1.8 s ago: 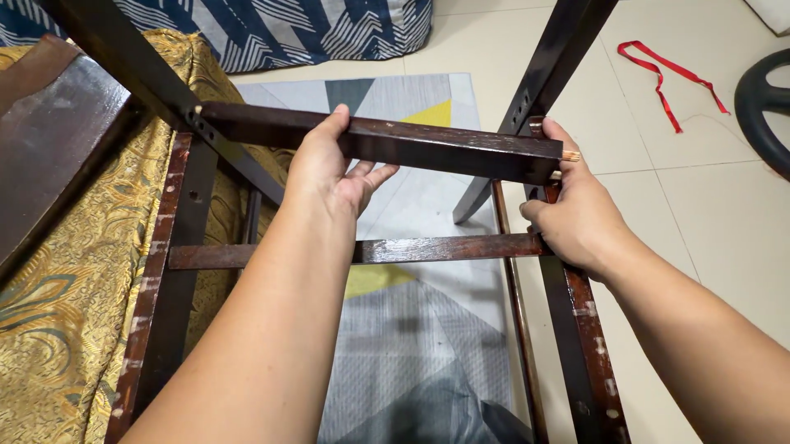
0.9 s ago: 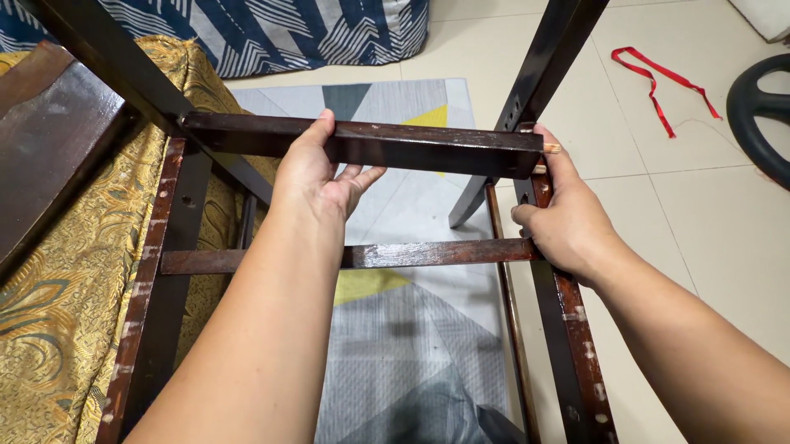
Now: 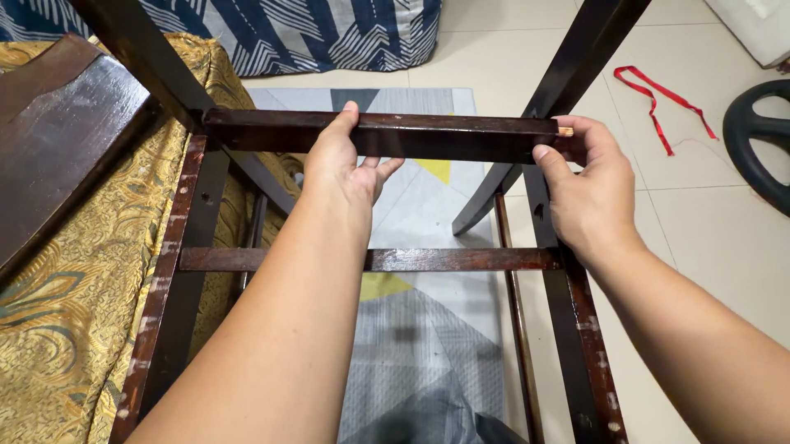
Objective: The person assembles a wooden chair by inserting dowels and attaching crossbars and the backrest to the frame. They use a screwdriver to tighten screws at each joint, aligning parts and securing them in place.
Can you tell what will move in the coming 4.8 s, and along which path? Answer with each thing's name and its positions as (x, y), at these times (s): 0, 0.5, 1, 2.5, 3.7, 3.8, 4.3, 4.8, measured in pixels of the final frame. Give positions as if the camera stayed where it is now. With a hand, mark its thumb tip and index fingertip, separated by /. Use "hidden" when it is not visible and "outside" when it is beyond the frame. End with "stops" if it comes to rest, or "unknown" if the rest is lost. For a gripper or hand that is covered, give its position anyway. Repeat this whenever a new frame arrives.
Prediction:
thick dark wooden crossbar with dowels: (383, 134) (400, 118) (386, 123) (370, 123) (375, 121) (383, 119) (372, 135) (372, 135)
dark wooden chair frame: (568, 277) (577, 277) (577, 275) (576, 275) (585, 270) (591, 271) (576, 265) (583, 273)
left hand: (354, 103)/(361, 111) (497, 104)/(486, 131) (517, 101)/(478, 149) (500, 101)/(461, 143) (399, 93)/(409, 113) (402, 94)/(406, 115) (531, 279)/(524, 245) (534, 259)/(543, 248)
right hand: (540, 150)/(553, 127) (572, 137)/(586, 111) (530, 173)/(544, 133) (538, 178)/(544, 135) (552, 171)/(544, 135) (553, 163)/(545, 124) (581, 184)/(554, 160) (577, 189)/(556, 158)

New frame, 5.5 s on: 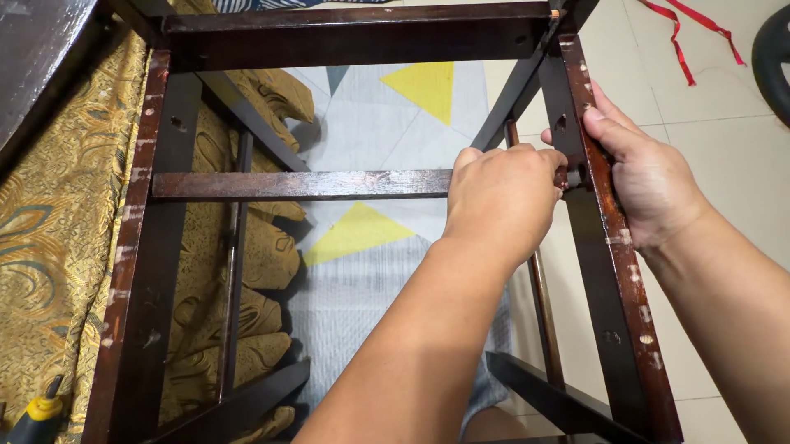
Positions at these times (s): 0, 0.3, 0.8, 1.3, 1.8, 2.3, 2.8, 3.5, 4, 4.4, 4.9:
dark wooden chair frame: (600, 200) (600, 200) (599, 199) (593, 197) (594, 201) (596, 187) (607, 216) (589, 217) (558, 248) (420, 374) outside
thin dark wooden slat: (358, 184) (358, 186) (363, 185) (355, 193) (361, 192) (370, 166) (372, 178) stops
worn reddish wooden rail with dowels: hidden hidden hidden hidden hidden outside outside outside outside outside (448, 431)
left hand: (547, 187)/(558, 185) (556, 186)/(565, 177) (563, 188)/(558, 172) (555, 189)/(559, 152) (538, 191)/(537, 164) (538, 184)/(543, 154) (225, 216)/(165, 180) (165, 225)/(159, 214) (137, 299)/(136, 276) outside/(91, 436) outside
right hand: (597, 115)/(577, 83) (593, 116)/(570, 81) (594, 117)/(578, 86) (613, 117)/(582, 113) (611, 134)/(575, 129) (610, 125)/(558, 140) (601, 135)/(571, 146) (590, 124)/(588, 131) (569, 114)/(580, 105) (229, 378)/(237, 336) outside/(216, 425)

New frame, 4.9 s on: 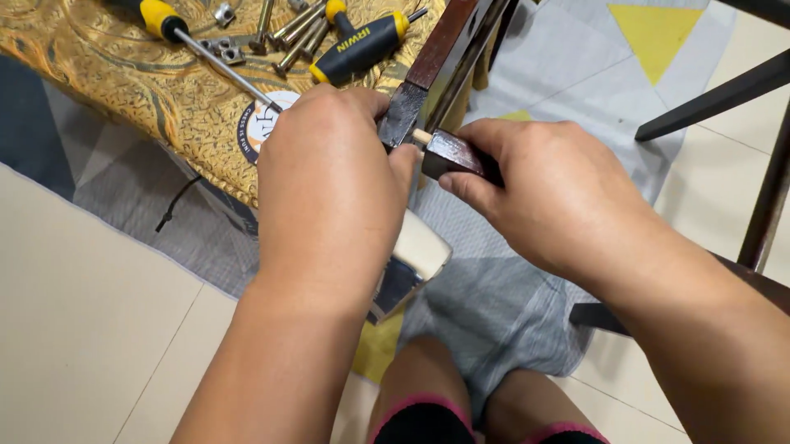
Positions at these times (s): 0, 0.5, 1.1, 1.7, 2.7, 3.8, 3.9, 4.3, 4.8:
dark wooden chair frame: (768, 185) outside outside outside outside outside stops
worn reddish wooden rail with dowels: (722, 274) (694, 254) (650, 260) (609, 303) stops
long brass bolt: hidden hidden hidden hidden hidden (271, 50) (275, 50) outside outside
left hand: (410, 150)/(380, 100) (409, 142)/(388, 125) (384, 107)/(371, 97) (615, 21)/outside outside/(752, 101) (253, 69)/(257, 54) (262, 74)/(259, 61) (289, 25)/(253, 24) outside
right hand: (447, 181)/(461, 152) (445, 174)/(456, 146) (435, 179)/(445, 149) outside outside (309, 56)/(321, 42) (303, 37)/(316, 26) outside outside

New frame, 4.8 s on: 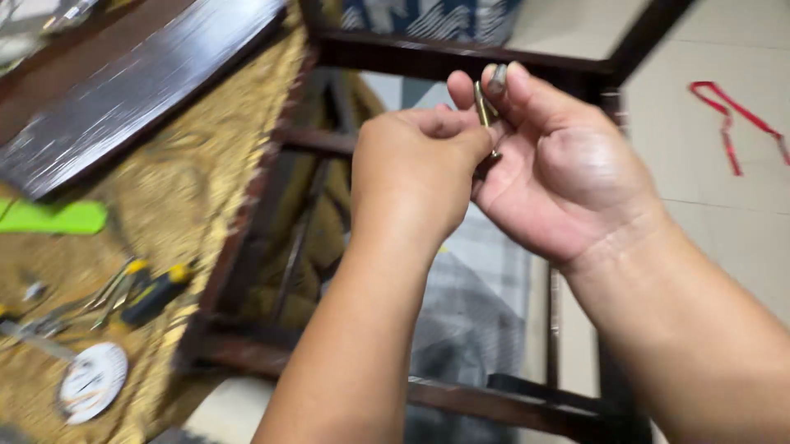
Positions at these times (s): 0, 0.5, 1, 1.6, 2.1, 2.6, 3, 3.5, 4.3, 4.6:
long brass bolt: (484, 117) (686, 123) hidden hidden (677, 89) (660, 106) (649, 110) (641, 112) (639, 108) (628, 110)
small silver barrel nut: (497, 79) (689, 73) (616, 50) (604, 59) (573, 120) (570, 119) (561, 119) (569, 117) stops
left hand: (487, 136)/(481, 145) (692, 69)/(681, 87) (614, 54)/(605, 43) (589, 64)/(594, 67) (571, 114)/(576, 112) (563, 118)/(569, 122) (562, 118)/(561, 122) (566, 114)/(563, 120) (565, 113)/(562, 117) (558, 121)/(558, 123)
right hand: (522, 73)/(496, 84) (705, 76)/(672, 81) (625, 48)/(593, 50) (630, 56)/(609, 52) (667, 112)/(666, 79) (659, 119)/(642, 113) (659, 120)/(654, 111) (652, 118)/(644, 112) (654, 109)/(647, 108) (636, 114)/(628, 112)

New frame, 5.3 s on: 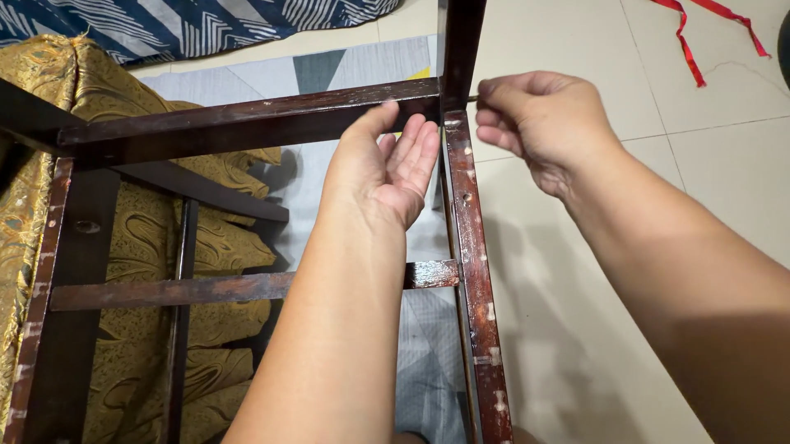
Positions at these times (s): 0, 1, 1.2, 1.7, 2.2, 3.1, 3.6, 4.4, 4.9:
black and yellow T-handle hex key: hidden hidden hidden hidden hidden hidden outside outside (372, 133)
left hand: (393, 106)/(400, 132) (386, 86)/(407, 131) (399, 74)/(425, 115) (394, 85)/(432, 129) (391, 81)/(432, 118) (401, 92)/(426, 132) (54, 270)/(61, 265) outside (323, 120)/(338, 133)
right hand: (488, 84)/(483, 92) (466, 85)/(459, 96) (475, 80)/(469, 102) (475, 77)/(463, 101) (474, 82)/(461, 99) (514, 39)/(503, 110) (67, 217)/(82, 214) (0, 323)/(28, 317) (382, 159)/(365, 112)

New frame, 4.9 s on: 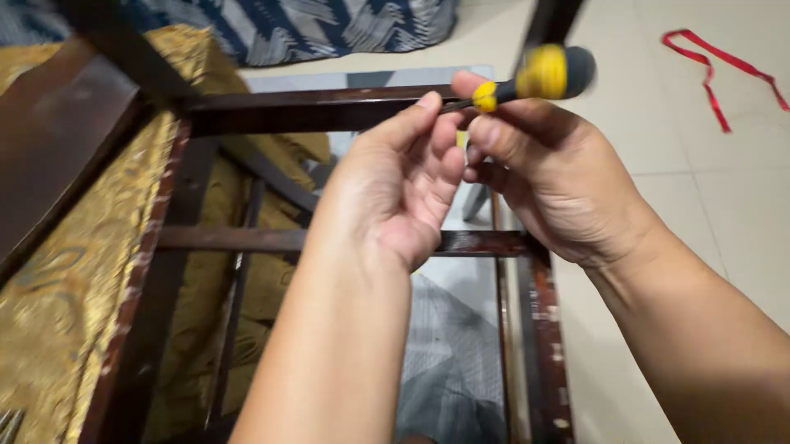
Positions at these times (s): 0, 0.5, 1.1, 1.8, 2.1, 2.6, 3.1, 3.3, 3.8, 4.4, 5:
black and yellow T-handle hex key: (512, 89) (716, 86) (677, 104) (689, 78) (692, 88) (684, 86) (685, 69) (681, 65) (679, 89) (676, 86) (679, 81)
left hand: (430, 99)/(439, 111) (586, 127)/(548, 114) (547, 140)/(505, 130) (545, 139)/(491, 126) (543, 140)/(492, 125) stops
right hand: (489, 126)/(468, 94) (666, 77)/(652, 81) (629, 101)/(618, 100) (626, 82)/(623, 85) (626, 74)/(615, 84) (606, 89)/(602, 86) (609, 92)/(595, 83) (602, 81)/(593, 85) (596, 86)/(593, 101) (598, 99)/(586, 96) (596, 90)/(588, 89)

